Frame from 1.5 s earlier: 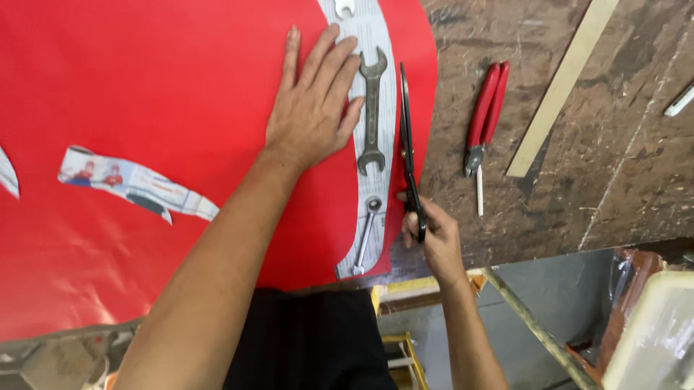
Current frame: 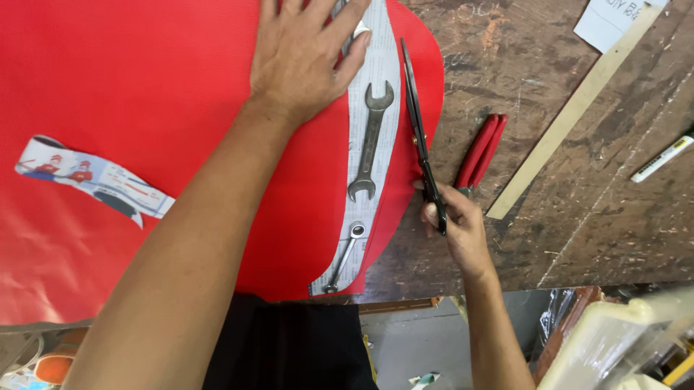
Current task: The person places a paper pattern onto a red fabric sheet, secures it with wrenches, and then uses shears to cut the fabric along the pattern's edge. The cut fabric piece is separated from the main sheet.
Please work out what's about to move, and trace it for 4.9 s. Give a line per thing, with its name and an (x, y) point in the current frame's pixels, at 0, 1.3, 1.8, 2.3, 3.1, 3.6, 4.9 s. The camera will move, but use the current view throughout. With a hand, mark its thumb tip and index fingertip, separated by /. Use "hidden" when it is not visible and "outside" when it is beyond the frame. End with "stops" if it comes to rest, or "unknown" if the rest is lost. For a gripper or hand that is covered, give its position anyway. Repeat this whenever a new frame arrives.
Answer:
black shears: (423, 149) (429, 113) (421, 112) (411, 109) (390, 83) (387, 67) hidden
long red fabric strip: (429, 81) (429, 81) (429, 81) (429, 81) (429, 81) (429, 81) (406, 106)
right hand: (424, 206)/(418, 185) (435, 175)/(428, 157) (425, 173)/(418, 156) (408, 173)/(404, 155) (383, 150)/(375, 138) (377, 134)/(368, 123) (397, 279)/(387, 269)

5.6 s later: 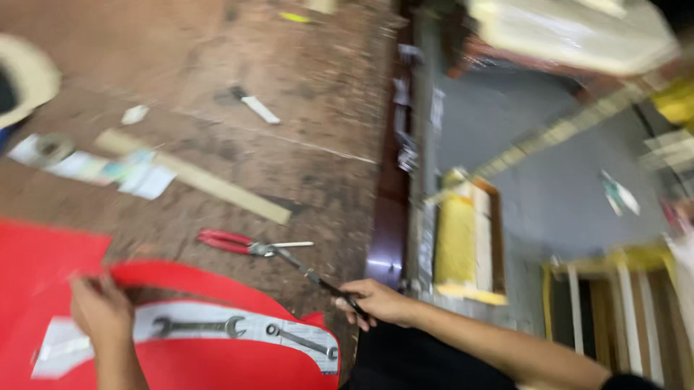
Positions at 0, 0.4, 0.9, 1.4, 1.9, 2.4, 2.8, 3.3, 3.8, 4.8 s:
black shears: (317, 278) (293, 216) (212, 207) (220, 232) (249, 272) (377, 329) (399, 363) (387, 367) stops
long red fabric strip: (184, 278) (172, 262) (155, 241) (155, 241) (155, 241) hidden hidden hidden hidden hidden
right hand: (340, 304)/(334, 305) (323, 227)/(317, 235) (245, 200)/(242, 217) (253, 219)/(252, 236) (287, 266)/(286, 277) (410, 333)/(407, 338) (441, 378)/(430, 375) (429, 385)/(413, 375) stops

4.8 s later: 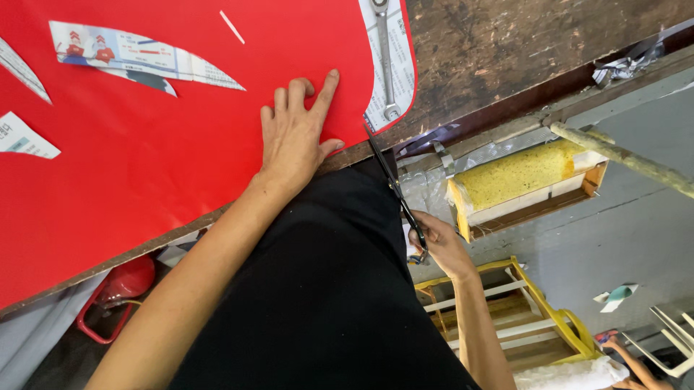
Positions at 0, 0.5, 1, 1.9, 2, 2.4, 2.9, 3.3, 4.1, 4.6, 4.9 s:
black shears: (396, 190) (392, 184) (393, 190) (348, 187) (345, 187) (326, 179) (326, 179) (329, 175) (343, 172) (353, 170) (360, 169)
large red fabric sheet: (163, 130) (163, 130) (155, 125) (136, 108) (133, 101) (137, 101) (130, 96) (122, 95) (113, 94) (114, 94) (119, 99)
left hand: (338, 147)/(333, 72) (338, 147)/(332, 70) (354, 151)/(348, 110) (335, 126)/(333, 121) stops
right hand: (409, 233)/(404, 211) (404, 231)/(399, 208) (406, 241)/(401, 218) (337, 234)/(334, 216) (331, 232)/(328, 215) (298, 223)/(298, 207) (298, 222)/(297, 206) (307, 220)/(302, 204) (328, 219)/(326, 203) (344, 220)/(338, 206) (354, 218)/(348, 204)

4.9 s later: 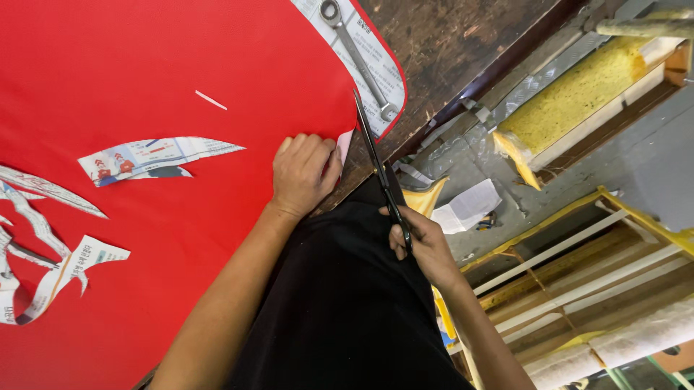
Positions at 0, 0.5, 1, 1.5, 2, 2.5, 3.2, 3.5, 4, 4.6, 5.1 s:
black shears: (381, 173) (386, 162) (394, 152) (391, 134) (393, 121) (390, 108) (376, 87) (369, 78) (359, 65) (352, 52) (341, 41)
large red fabric sheet: (152, 195) (162, 198) (168, 196) (177, 199) (178, 198) (184, 199) (165, 136) (163, 135) (163, 139) (167, 138) (156, 128)
left hand: (337, 148)/(332, 147) (336, 146)/(331, 145) (336, 146)/(331, 146) (338, 151)/(333, 147) (327, 156)/(322, 157) (293, 162)/(287, 162) (282, 165)/(277, 166) (278, 164)/(273, 166) (267, 170)/(263, 172) (257, 174)/(254, 178) (244, 176)/(240, 180)
right hand: (391, 225)/(382, 211) (401, 215)/(391, 199) (411, 203)/(401, 187) (417, 189)/(406, 172) (421, 174)/(410, 157) (419, 158)/(408, 143) (408, 138)/(396, 123) (405, 132)/(393, 118) (397, 117)/(385, 107) (390, 104)/(379, 96) (382, 93)/(368, 82)

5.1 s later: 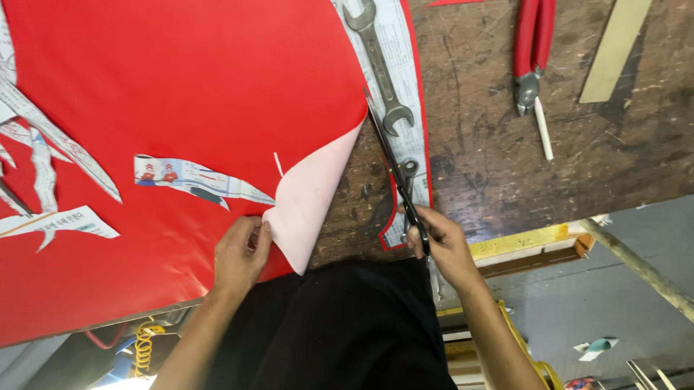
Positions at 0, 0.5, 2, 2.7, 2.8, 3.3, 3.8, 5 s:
black shears: (397, 173) (393, 158) (389, 126) (391, 113) (392, 105) (395, 95) (391, 86) (392, 54)
large red fabric sheet: (195, 125) (194, 127) (167, 112) (153, 101) stops
left hand: (268, 225)/(262, 224) (258, 227)/(253, 229) (257, 0)/outside (261, 2)/outside outside outside outside outside
right hand: (408, 229)/(400, 209) (406, 219)/(398, 197) (409, 190)/(401, 171) (414, 174)/(406, 153) (416, 170)/(407, 146) (426, 159)/(415, 133) (418, 146)/(410, 130) (439, 115)/(425, 89)

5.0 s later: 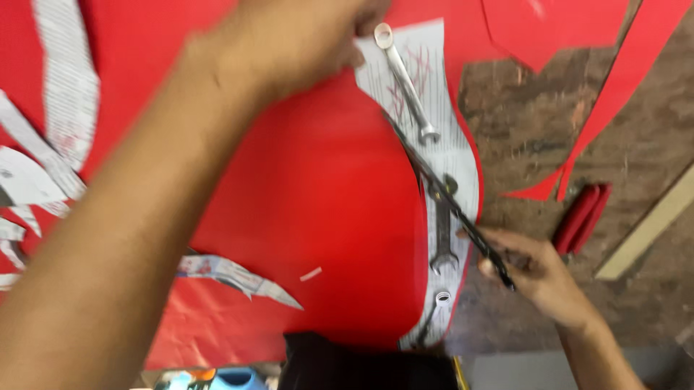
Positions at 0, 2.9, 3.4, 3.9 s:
black shears: (445, 195) (373, 167) (369, 158) (373, 174)
right hand: (481, 267)/(469, 234) (371, 241)/(364, 217) (364, 231)/(358, 208) (375, 250)/(367, 230)

